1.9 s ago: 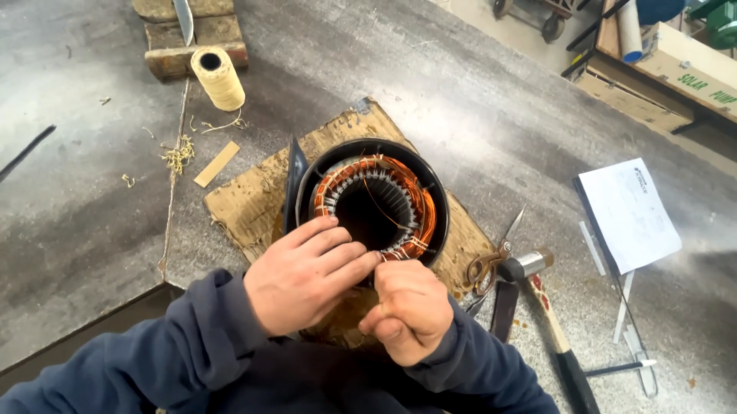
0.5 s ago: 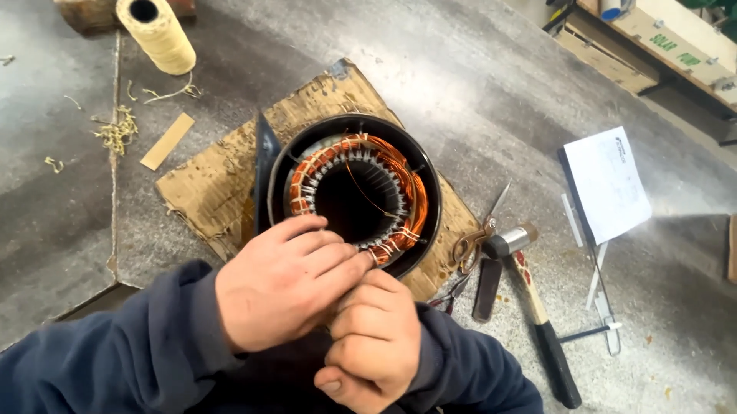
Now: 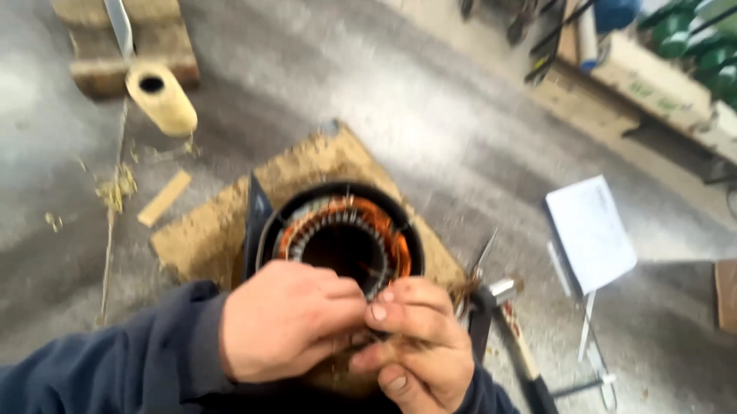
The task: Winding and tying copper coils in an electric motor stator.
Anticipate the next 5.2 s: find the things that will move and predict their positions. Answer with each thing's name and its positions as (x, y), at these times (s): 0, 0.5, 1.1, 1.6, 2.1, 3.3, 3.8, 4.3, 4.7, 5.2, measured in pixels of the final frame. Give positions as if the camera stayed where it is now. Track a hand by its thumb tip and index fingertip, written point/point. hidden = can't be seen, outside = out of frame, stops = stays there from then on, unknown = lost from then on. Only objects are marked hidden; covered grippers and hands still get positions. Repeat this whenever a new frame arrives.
cream lacing string: (375, 334) (395, 322) hidden hidden hidden (388, 369) (378, 389) (364, 369) (347, 309) (349, 303)
left hand: (356, 344)/(358, 328) (376, 334)/(355, 332) (382, 324)/(351, 315) (362, 312)/(346, 308) unknown
right hand: (376, 382)/(361, 356) (398, 322)/(413, 306) (366, 289)/(358, 266) (369, 298)/(363, 293) (370, 301)/(367, 300) (355, 343)/(363, 329) (350, 354)/(356, 336) (363, 309)/(361, 287) (372, 335)/(370, 323) (363, 323)/(364, 309)

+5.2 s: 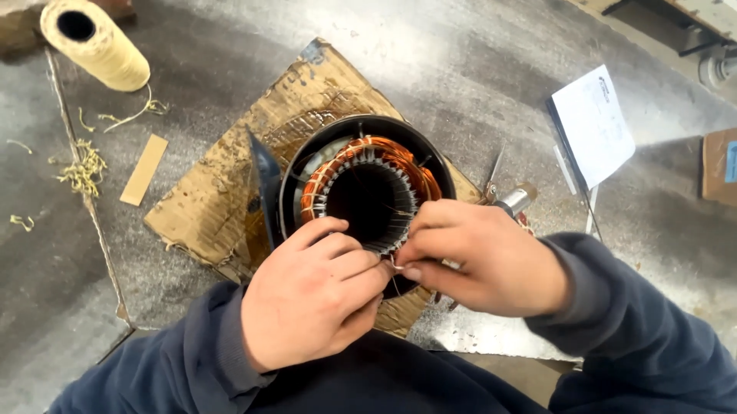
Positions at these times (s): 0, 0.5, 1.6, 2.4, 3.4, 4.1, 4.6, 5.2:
cream lacing string: (395, 267) (434, 291) (413, 268) (432, 260) (468, 281) hidden hidden hidden
left hand: (376, 299)/(387, 277) (381, 299)/(398, 269) (388, 310)/(390, 279) (416, 292)/(410, 276) (448, 281)/(418, 277) (441, 298)/(415, 290) (384, 281)/(368, 276) (384, 268)/(364, 257)
right hand: (414, 285)/(410, 269) (523, 344)/(444, 311) (441, 247)/(435, 309) (518, 322)/(451, 313) (421, 266)/(390, 186) (392, 289)/(388, 258) (375, 261)/(372, 252) (379, 253)/(382, 248)

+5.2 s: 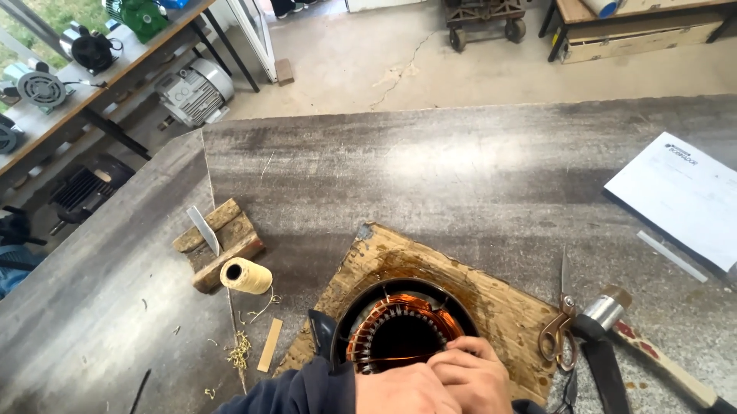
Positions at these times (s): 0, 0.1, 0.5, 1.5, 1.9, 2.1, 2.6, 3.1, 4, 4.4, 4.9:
flat dark brown wedge tool: (606, 376) (606, 376) (606, 376) (614, 381) (599, 399) outside outside outside outside outside outside
left hand: outside/(414, 406) outside/(415, 409) outside (440, 395)/(402, 395) (438, 403)/(406, 410) (441, 403)/(407, 405) (437, 412)/(413, 413) outside outside outside outside
right hand: (432, 400)/(436, 394) (438, 403)/(439, 399) outside/(438, 398) (596, 360)/(619, 325) (615, 387)/(610, 387) outside outside outside outside outside outside

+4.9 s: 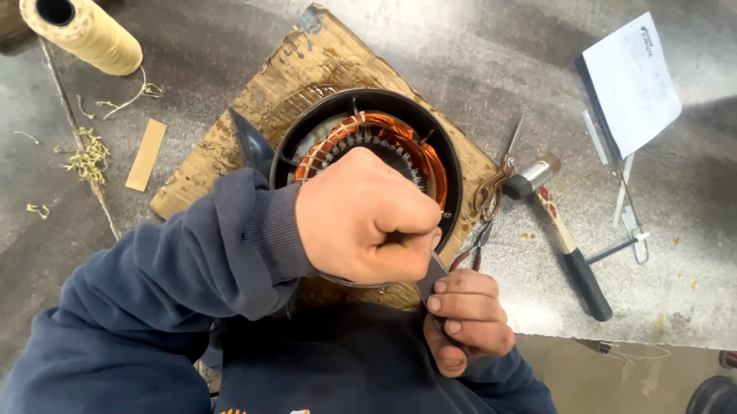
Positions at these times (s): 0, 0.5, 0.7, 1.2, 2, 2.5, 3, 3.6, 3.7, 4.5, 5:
cream lacing string: hidden hidden hidden hidden hidden hidden hidden hidden (450, 310) (447, 300) (460, 253)
flat dark brown wedge tool: (434, 287) (400, 304) (390, 308) (391, 312) (391, 325) hidden hidden hidden hidden hidden hidden
left hand: (425, 251)/(402, 248) (425, 239)/(402, 238) (429, 243)/(391, 239) (432, 254)/(410, 253) (431, 260)/(409, 255) (451, 293)/(421, 280) (458, 321)/(437, 304) (489, 301)/(499, 251) (417, 244)/(419, 197) (380, 247)/(397, 222) (375, 242)/(392, 221)
right hand: (447, 358)/(451, 323) (407, 382)/(421, 323) (408, 386)/(427, 328) (407, 382)/(417, 337) (402, 373)/(421, 334) (481, 235)/(487, 223) (412, 260)/(403, 226) (421, 231)/(415, 212) (410, 261)/(411, 236) (417, 281)/(414, 254) (419, 221)/(408, 195)

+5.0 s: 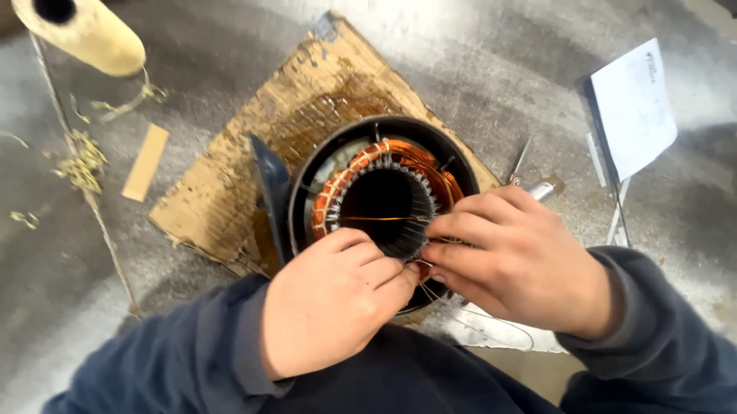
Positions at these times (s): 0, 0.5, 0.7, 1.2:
cream lacing string: (484, 317) (521, 357) (521, 361) hidden
left hand: (394, 299)/(412, 276) (407, 340)/(402, 313) (402, 350)/(411, 318) (399, 337)/(396, 312)
right hand: (440, 277)/(429, 249) (437, 288)/(430, 277) (431, 285)/(432, 276) (429, 307)/(440, 289)

